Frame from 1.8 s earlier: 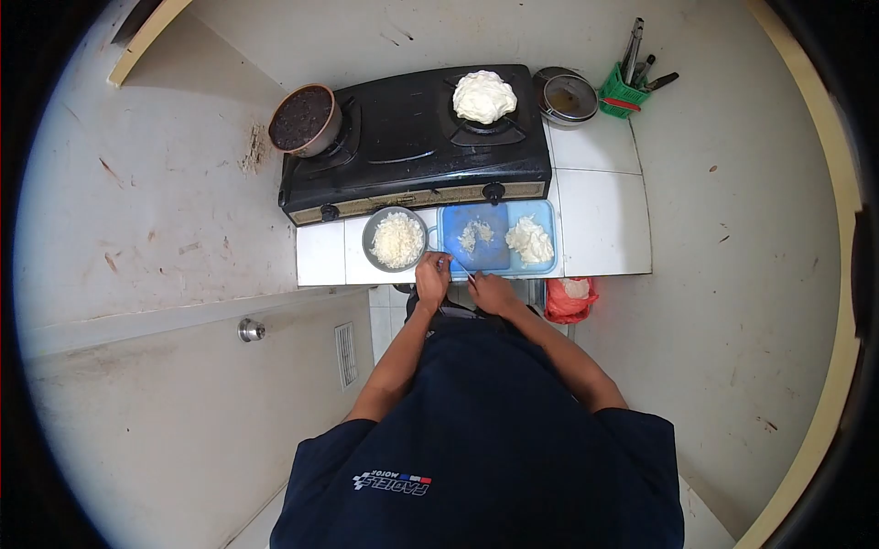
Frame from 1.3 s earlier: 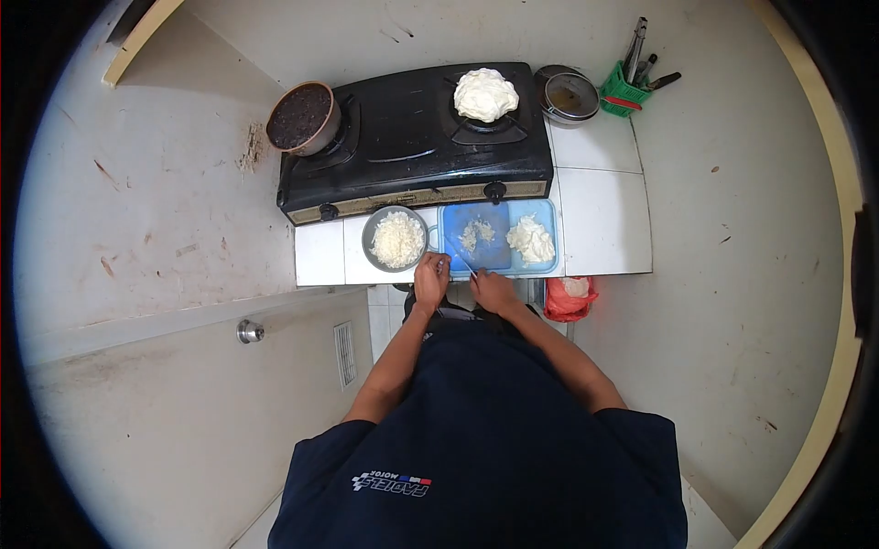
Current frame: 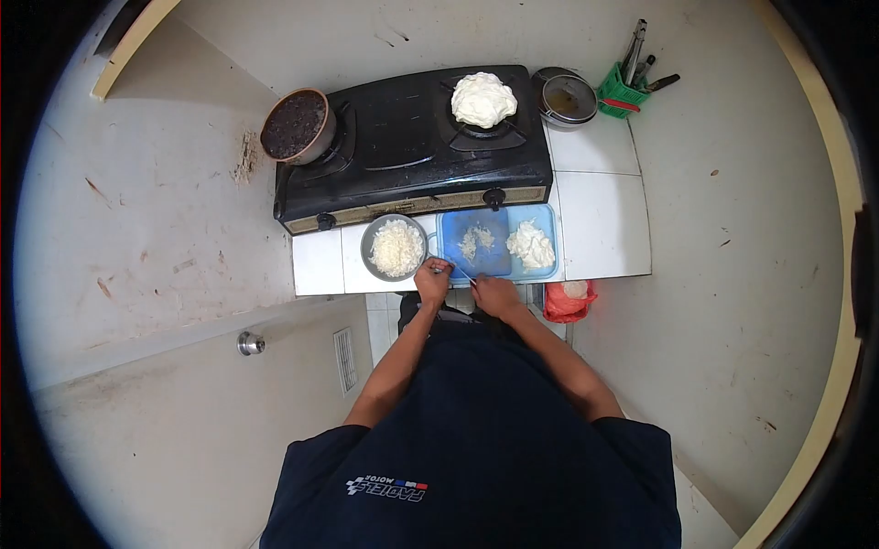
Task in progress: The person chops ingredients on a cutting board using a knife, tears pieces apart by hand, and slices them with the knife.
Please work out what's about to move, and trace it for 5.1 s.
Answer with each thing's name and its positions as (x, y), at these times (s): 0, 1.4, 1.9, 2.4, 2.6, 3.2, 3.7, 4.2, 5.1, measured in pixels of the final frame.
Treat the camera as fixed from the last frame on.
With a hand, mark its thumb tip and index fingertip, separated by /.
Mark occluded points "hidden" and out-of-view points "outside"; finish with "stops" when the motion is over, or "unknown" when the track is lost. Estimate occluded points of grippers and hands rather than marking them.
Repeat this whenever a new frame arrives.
knife with dark red handle: (470, 279) (499, 261) (507, 262) (544, 285) (553, 298) (542, 306) (547, 302) (540, 280) (516, 243)
left hand: (450, 265)/(446, 266) (456, 273)/(456, 267) (467, 272)/(489, 241) (493, 256)/(503, 237) (518, 256)/(530, 240) (509, 239)/(508, 235) (510, 258)/(509, 252) (500, 234)/(502, 229) (507, 226)/(512, 214)
right hand: (470, 288)/(481, 286) (500, 273)/(510, 269) (509, 274)/(518, 269) (532, 303)/(541, 306) (540, 315)/(547, 322) (529, 323)/(531, 335) (532, 316)/(535, 327) (526, 300)/(531, 311) (495, 271)/(511, 259)

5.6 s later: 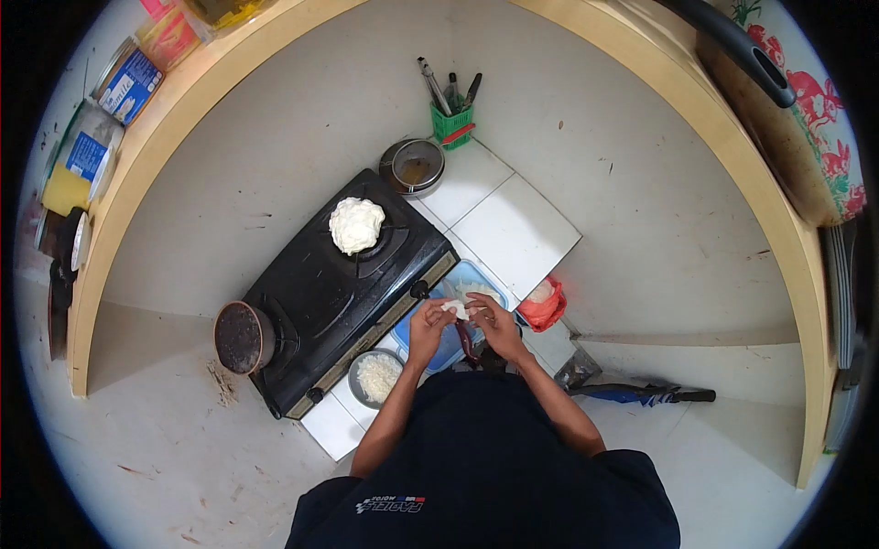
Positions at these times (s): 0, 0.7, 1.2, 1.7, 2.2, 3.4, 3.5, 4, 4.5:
white mushroom piece: (456, 309) (461, 286) (462, 289) (469, 294) (472, 299) (471, 306) stops
left hand: (453, 311)/(451, 301) (459, 297)/(459, 286) (452, 291)/(454, 280) (468, 303)/(466, 286) (477, 304)/(477, 289) (469, 303)/(472, 292) (470, 303)/(473, 291) (468, 302)/(467, 292) (466, 307)/(466, 301)
right hand: (472, 313)/(467, 300) (470, 293)/(468, 281) (469, 291)/(466, 283) (476, 287)/(477, 297) (482, 294)/(483, 297) (479, 308)/(478, 301) stops

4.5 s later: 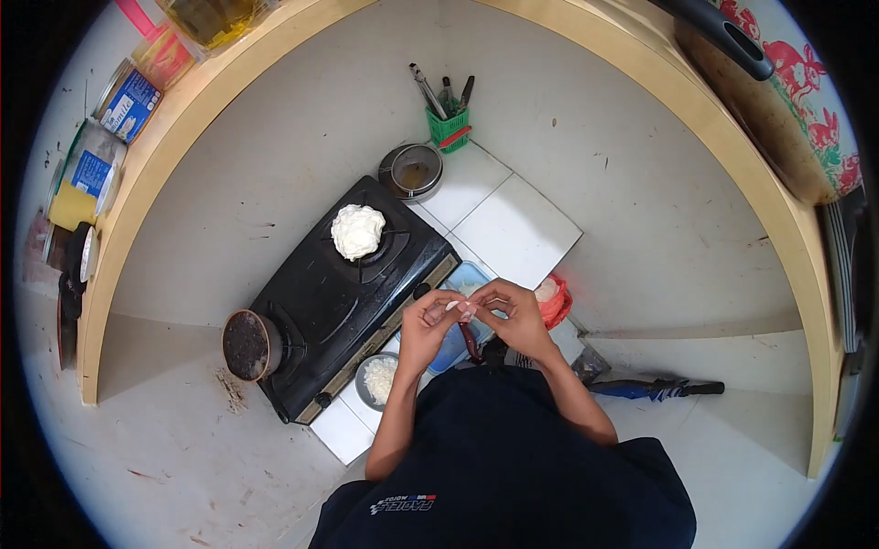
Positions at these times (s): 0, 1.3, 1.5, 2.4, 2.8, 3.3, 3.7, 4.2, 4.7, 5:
white mushroom piece: (463, 307) (461, 310) (457, 305) (453, 285) (455, 286) (461, 291) stops
left hand: (464, 307)/(464, 300) (459, 313)/(459, 304) (461, 312)/(459, 298) (450, 295)/(446, 284) (452, 293)/(440, 272) (452, 297)/(442, 274) (455, 300)/(440, 270) (452, 298)/(456, 286) (454, 299)/(453, 289) (455, 309)/(449, 292)
right hand: (473, 307)/(472, 299) (471, 312)/(468, 306) (472, 311)/(467, 301) (461, 297)/(463, 284) (461, 302)/(458, 277) (460, 307)/(463, 279) (460, 307)/(458, 281) (464, 304)/(461, 287) (466, 301)/(464, 282) (464, 304)/(461, 289)

